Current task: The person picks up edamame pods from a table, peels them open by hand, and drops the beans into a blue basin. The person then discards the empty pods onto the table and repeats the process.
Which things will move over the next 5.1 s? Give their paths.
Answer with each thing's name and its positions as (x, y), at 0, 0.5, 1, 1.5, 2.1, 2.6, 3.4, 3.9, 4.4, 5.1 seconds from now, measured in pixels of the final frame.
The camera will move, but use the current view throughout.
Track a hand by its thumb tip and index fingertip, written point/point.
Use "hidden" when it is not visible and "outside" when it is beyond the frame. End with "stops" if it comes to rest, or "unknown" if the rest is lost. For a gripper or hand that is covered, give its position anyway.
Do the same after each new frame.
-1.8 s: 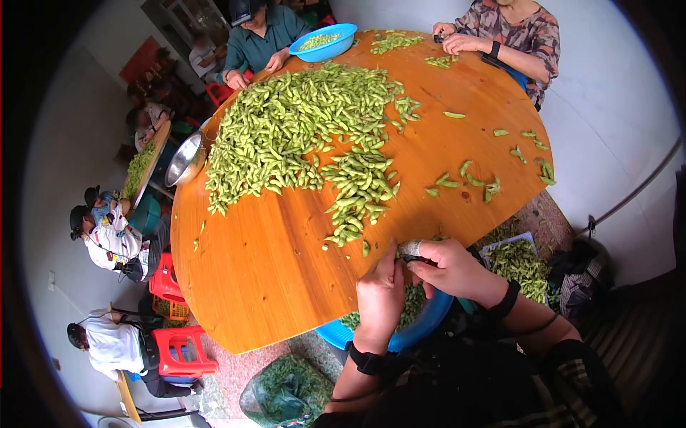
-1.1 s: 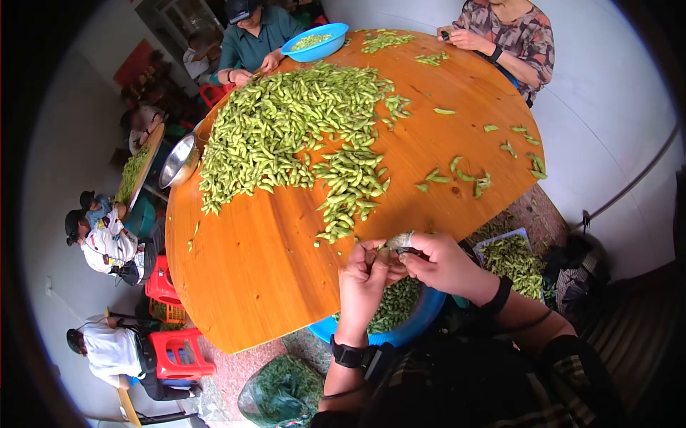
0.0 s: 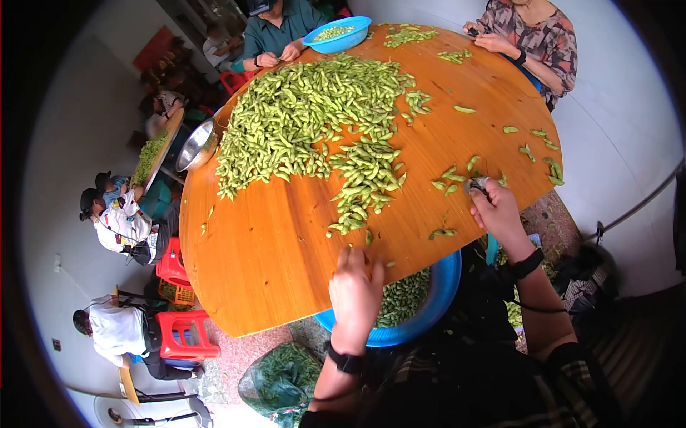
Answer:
small black snips: (478, 188) (466, 195) (437, 216) (424, 235) (419, 237) (420, 236) (488, 187) (447, 226) (422, 248) (415, 245)
green edamame pod: (369, 236) (384, 226) (399, 215) (404, 232) (403, 240) (399, 231) hidden hidden hidden hidden
green edamame pod: hidden hidden hidden (383, 225) (383, 225) (383, 225) (383, 225) (395, 226) (403, 242) (399, 243)
left hand: (382, 258)/(374, 254) (385, 227)/(385, 222) (402, 224)/(399, 217) (409, 241)/(404, 227) (394, 241)/(403, 233) (394, 236)/(400, 227) (386, 296)/(394, 288) (395, 234)/(393, 226) (402, 253)/(399, 241) (400, 249)/(400, 248)
right hand: (472, 191)/(474, 199) (462, 199)/(455, 193) (437, 221)/(426, 216) (421, 243)/(419, 249) (415, 246)/(411, 251) (412, 245)/(406, 245) (488, 192)/(492, 189) (445, 235)/(434, 227) (419, 255)/(422, 267) (414, 254)/(409, 257)

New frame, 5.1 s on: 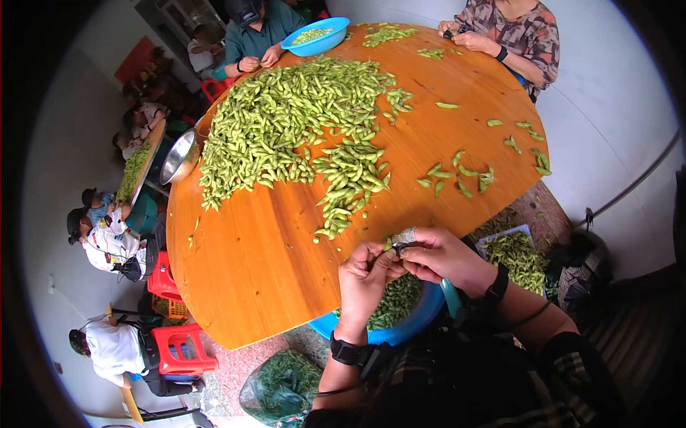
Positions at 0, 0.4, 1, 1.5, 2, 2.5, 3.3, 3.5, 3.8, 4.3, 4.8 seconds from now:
small black snips: (405, 246) (401, 247) (398, 256) (472, 178) (471, 180) (467, 183) (418, 238) (417, 238) (416, 233) (413, 241) (455, 188)
green edamame pod: (388, 245) (382, 245) (377, 253) (462, 183) hidden hidden hidden hidden hidden hidden hidden
green edamame pod: hidden hidden hidden hidden hidden hidden (401, 233) (399, 238) (397, 240) (392, 241) (441, 186)
left hand: (390, 251)/(390, 250) (377, 243)/(380, 242) (380, 253)/(378, 248) (376, 295)/(378, 291) (407, 226)/(403, 226) (376, 196)/(383, 180) (401, 246)/(396, 218) (399, 248)/(397, 223) (390, 241)/(399, 222) (382, 248)/(393, 236) (387, 271)/(390, 261)
right hand: (405, 255)/(400, 259) (396, 254)/(390, 255) (393, 264)/(383, 253) (466, 183)/(461, 183) (468, 183)/(466, 188) (469, 185)/(460, 185) (413, 246)/(412, 253) (414, 247)/(411, 252) (416, 242)/(410, 249) (407, 247)/(398, 243) (453, 194)/(445, 187)

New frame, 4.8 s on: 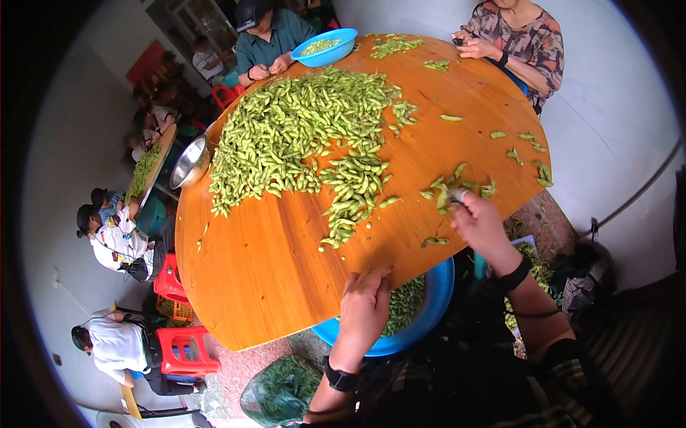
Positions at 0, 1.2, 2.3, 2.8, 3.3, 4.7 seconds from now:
small black snips: (456, 200) (420, 248) (410, 246) (415, 250) (415, 254) (396, 256)
green edamame pod: (390, 201) (403, 244) (386, 242) (402, 255) (404, 258) (388, 251)
left hand: (387, 280)/(391, 270) (405, 255)/(401, 233) (382, 248)/(385, 239) (390, 254)/(394, 247) (398, 260)/(401, 256) (386, 253)/(390, 235)
right hand: (454, 206)/(446, 199) (418, 256)/(418, 264) (403, 258)/(398, 250) (405, 262)/(412, 255) (403, 264)/(419, 260) (397, 265)/(400, 257)

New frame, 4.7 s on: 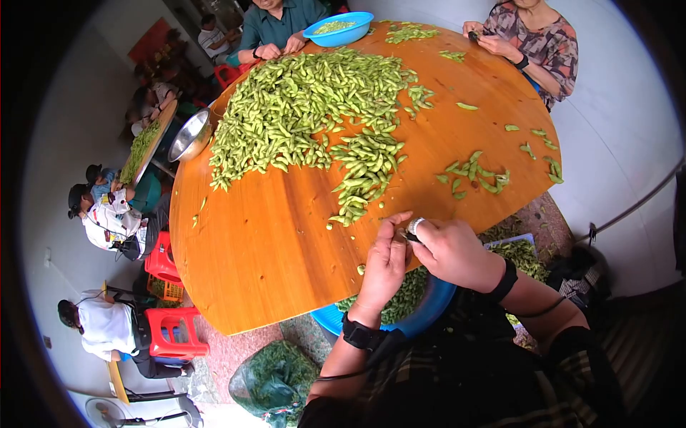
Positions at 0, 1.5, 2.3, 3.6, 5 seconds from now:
small black snips: (414, 236) (497, 180) (412, 212) (424, 244) (490, 177)
green edamame pod: (403, 232) (463, 196) stops
green edamame pod: hidden hidden (387, 201) (403, 242) hidden
left hand: (403, 234)/(407, 215) (411, 235)/(417, 222) (385, 214)/(386, 201) (398, 243)/(405, 241) (383, 269)/(388, 256)
right hand: (414, 246)/(418, 238) (497, 187)/(497, 177) (411, 220)/(406, 225) (419, 254)/(410, 253) (485, 181)/(482, 182)

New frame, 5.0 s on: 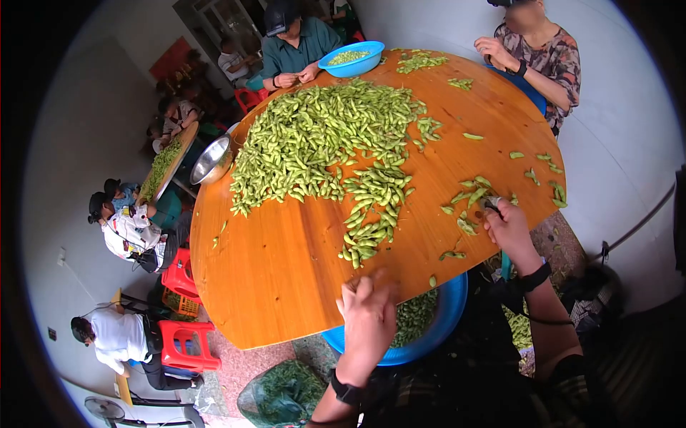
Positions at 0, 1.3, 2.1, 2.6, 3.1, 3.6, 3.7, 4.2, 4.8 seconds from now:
small black snips: (492, 207) (422, 283) (415, 274) (409, 279) (469, 217) (400, 263) (401, 269) (409, 284) (412, 271)
green edamame pod: hidden (406, 278) (394, 272) (392, 278) (460, 223) hidden hidden hidden hidden
green edamame pod: hidden hidden hidden hidden hidden (371, 262) (376, 264) (391, 278) (393, 274)
left hand: (387, 296)/(392, 283) (407, 286)/(401, 267) (399, 275)/(394, 261) (389, 275)/(391, 268) (354, 260)/(345, 260) (366, 270)/(362, 263) (374, 273)/(373, 264) (388, 287)/(389, 262) (386, 279)/(395, 261)
right hand: (487, 211)/(485, 212) (419, 292)/(419, 295) (408, 282)/(398, 275) (403, 285)/(396, 274) (466, 225)/(463, 223) (397, 272)/(398, 276) (398, 275)/(400, 282) (405, 291)/(407, 298) (408, 280)/(401, 283)

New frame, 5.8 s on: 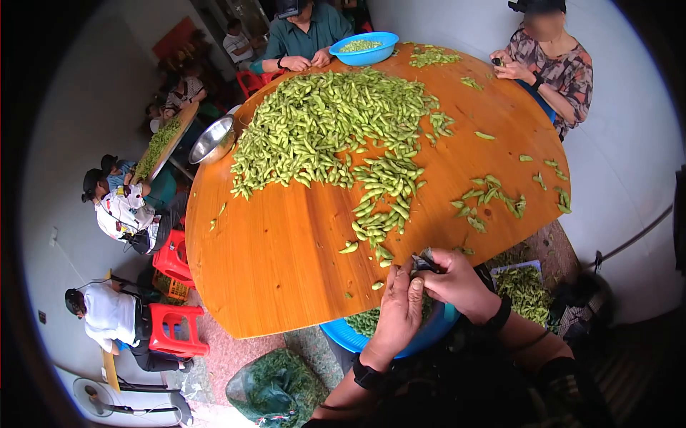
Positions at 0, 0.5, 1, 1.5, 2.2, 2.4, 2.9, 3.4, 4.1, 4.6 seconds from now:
small black snips: (427, 265) (418, 274) (419, 272) (414, 279) (410, 268) (403, 272) (481, 217) (479, 215) (447, 271) (405, 304)
green edamame pod: (414, 272) (406, 272) (401, 278) (398, 284) (392, 274) (391, 270) (454, 223) stops
green edamame pod: hidden hidden hidden hidden hidden hidden (384, 251) (384, 251) (382, 255) (367, 263)
left hand: (420, 280)/(410, 258) (403, 275)/(407, 266) (389, 277)/(394, 272) (394, 281)/(394, 275) (374, 263)/(380, 258) (386, 267)/(388, 255) (400, 318)/(403, 308) (405, 280)/(403, 277) (385, 262)/(384, 257) (366, 271)/(366, 267)
right hand: (416, 277)/(419, 278) (408, 278)/(418, 276) (407, 277)/(417, 279) (399, 286)/(413, 286) (402, 278)/(408, 274) (399, 277)/(403, 269) (476, 221)/(476, 216) (477, 222)/(478, 221) (445, 280)/(448, 265) (406, 313)/(408, 305)

